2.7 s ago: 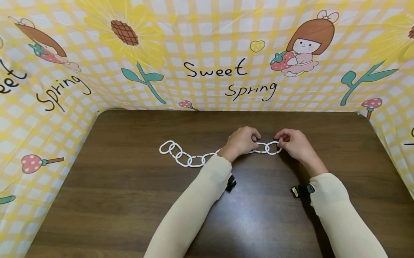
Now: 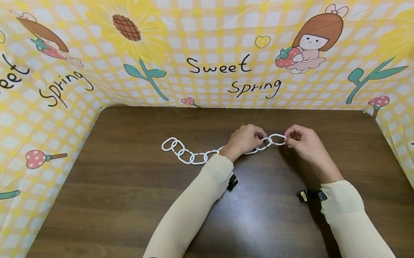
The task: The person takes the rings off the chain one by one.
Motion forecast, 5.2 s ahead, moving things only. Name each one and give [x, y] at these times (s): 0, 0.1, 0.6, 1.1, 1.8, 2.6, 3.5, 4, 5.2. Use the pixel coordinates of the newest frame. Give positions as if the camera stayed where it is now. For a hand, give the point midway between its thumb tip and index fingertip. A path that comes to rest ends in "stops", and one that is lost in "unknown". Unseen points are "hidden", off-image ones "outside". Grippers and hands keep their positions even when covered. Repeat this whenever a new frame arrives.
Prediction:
white plastic ring: [278, 140] [278, 140] [278, 141] [278, 141] [276, 143] [275, 144] [276, 144] [279, 143] [310, 140]
right hand: [276, 139] [276, 140] [275, 141] [274, 140] [273, 142] [271, 144] [272, 145] [276, 143] [304, 138]

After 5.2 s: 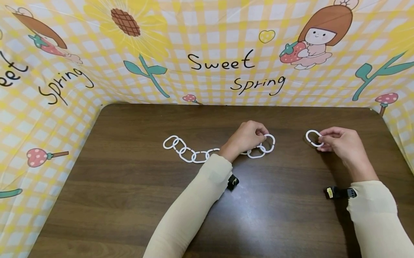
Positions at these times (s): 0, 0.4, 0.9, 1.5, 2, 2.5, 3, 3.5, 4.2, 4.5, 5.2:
left hand: [259, 136] [258, 136] [260, 136] [260, 138] [261, 138] [262, 140] [259, 139] [256, 139] [256, 138] [256, 137] [252, 146]
right hand: [309, 136] [310, 136] [315, 137] [315, 137] [315, 138] [301, 136] [290, 139] [276, 144] [267, 146] stops

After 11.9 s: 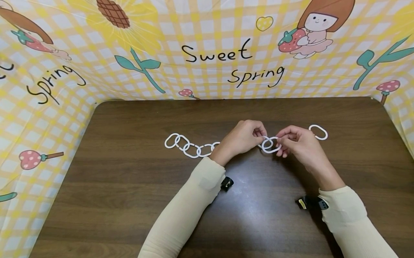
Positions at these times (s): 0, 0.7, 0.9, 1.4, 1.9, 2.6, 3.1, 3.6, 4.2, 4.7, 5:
white plastic ring: [272, 145] [272, 146] [272, 145] [278, 145] [295, 142] [326, 145] stops
right hand: [269, 139] [269, 139] [270, 139] [275, 139] [293, 138] [325, 142] [328, 143] [327, 143] [326, 142] [317, 138] [303, 137]

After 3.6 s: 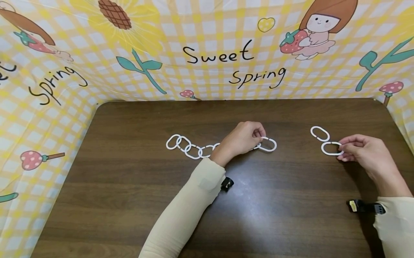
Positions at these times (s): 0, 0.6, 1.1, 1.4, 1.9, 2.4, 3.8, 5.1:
left hand: [255, 138] [255, 139] [255, 138] [254, 138] [254, 138] [254, 137] [248, 138] [239, 146]
right hand: [329, 145] [328, 144] [319, 140] [304, 138] [283, 139] [271, 140] [265, 139] [265, 139]

